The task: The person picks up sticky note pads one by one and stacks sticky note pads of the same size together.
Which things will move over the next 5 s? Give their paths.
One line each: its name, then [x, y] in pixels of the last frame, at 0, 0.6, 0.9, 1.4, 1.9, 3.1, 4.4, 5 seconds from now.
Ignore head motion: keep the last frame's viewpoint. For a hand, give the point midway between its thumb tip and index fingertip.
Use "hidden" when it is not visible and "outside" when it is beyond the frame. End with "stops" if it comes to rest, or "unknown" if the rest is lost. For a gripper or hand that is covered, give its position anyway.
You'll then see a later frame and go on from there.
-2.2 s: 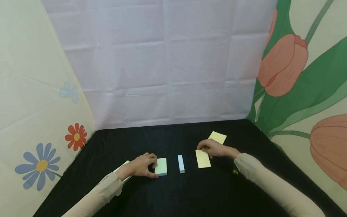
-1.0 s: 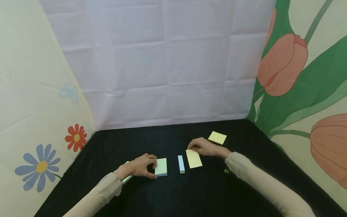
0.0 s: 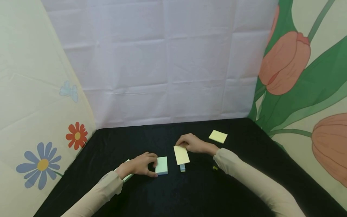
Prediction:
rectangular yellow sticky note pad: [182, 155] [178, 155] [176, 155] [171, 159] [167, 161] [164, 163] stops
right hand: [185, 146] [182, 146] [179, 146] [175, 149] [171, 152] [169, 158] stops

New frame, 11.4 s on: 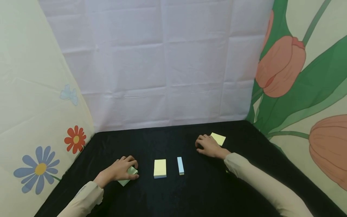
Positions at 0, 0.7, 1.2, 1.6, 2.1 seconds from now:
right hand: [204, 149] [208, 148] [212, 146] [215, 145] [218, 143]

